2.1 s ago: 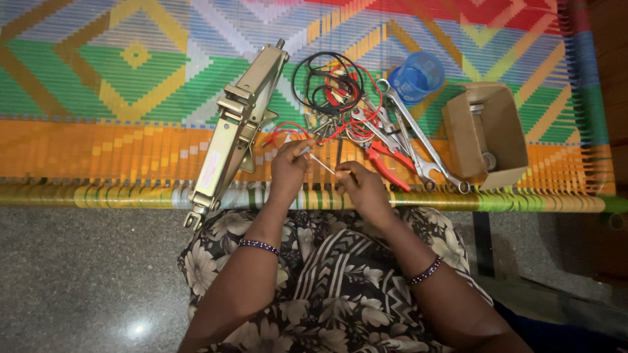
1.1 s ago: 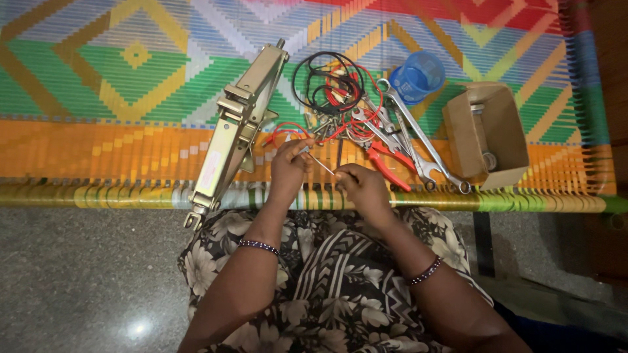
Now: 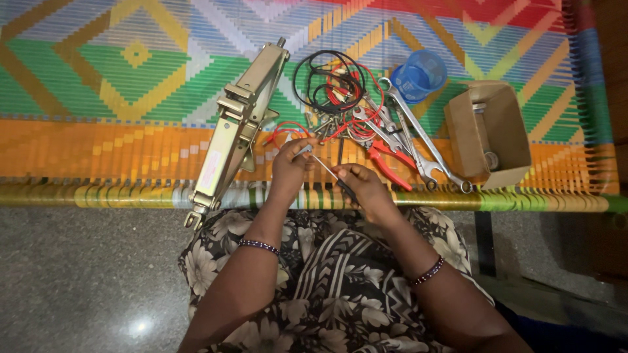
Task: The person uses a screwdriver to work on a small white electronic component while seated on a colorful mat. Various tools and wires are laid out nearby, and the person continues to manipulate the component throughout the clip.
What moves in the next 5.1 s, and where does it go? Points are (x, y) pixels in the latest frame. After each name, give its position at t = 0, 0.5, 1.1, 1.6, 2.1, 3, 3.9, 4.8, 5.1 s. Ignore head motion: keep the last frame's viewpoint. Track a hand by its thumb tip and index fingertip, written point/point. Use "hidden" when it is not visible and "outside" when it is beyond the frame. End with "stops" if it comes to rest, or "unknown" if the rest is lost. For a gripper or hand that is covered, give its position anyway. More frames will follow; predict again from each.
right hand: (340, 171)/(334, 172) (334, 179)/(341, 174) (337, 173)/(334, 170) (333, 183)/(341, 173) (339, 173)/(335, 170) (337, 183)/(336, 167) (341, 176)/(340, 170) (340, 180)/(341, 169) (339, 172)/(341, 161)

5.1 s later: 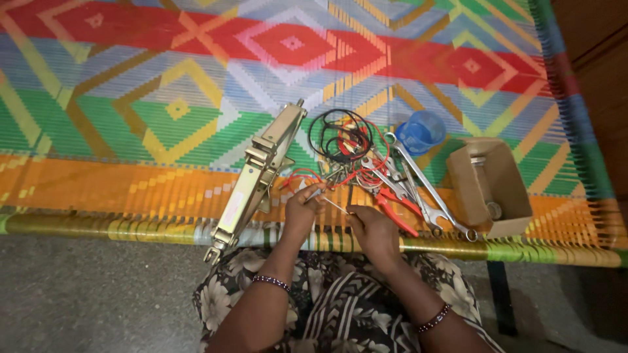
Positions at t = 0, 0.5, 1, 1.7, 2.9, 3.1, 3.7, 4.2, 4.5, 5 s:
left hand: (318, 200)/(323, 186) (317, 200)/(323, 186) (316, 198)/(320, 182) (316, 192)/(320, 178) (314, 195)/(312, 176) (315, 194)/(316, 178) (318, 196)/(318, 179) (314, 195)/(315, 176) (320, 196)/(318, 177) (318, 197)/(322, 182)

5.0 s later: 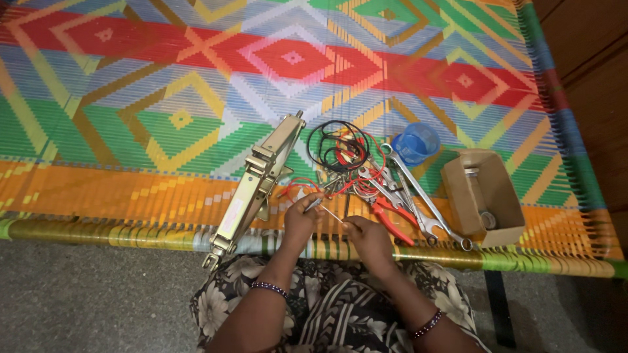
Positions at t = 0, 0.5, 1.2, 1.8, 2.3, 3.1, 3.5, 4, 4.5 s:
left hand: (318, 210)/(322, 195) (317, 210)/(324, 197) (318, 207)/(314, 190) (318, 209)/(317, 194) (316, 210)/(321, 195) (305, 199)/(310, 191) (306, 202)/(310, 192) stops
right hand: (344, 225)/(346, 220) (349, 222)/(342, 233) (342, 229)/(346, 221) (343, 226)/(346, 220) (350, 221)/(345, 231) (346, 229)/(343, 214) stops

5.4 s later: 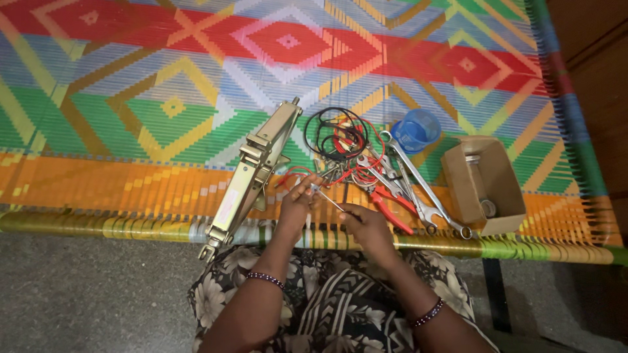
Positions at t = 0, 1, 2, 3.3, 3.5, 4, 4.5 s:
left hand: (311, 189)/(314, 176) (310, 191)/(314, 182) (321, 196)/(323, 186) (298, 184)/(310, 179) stops

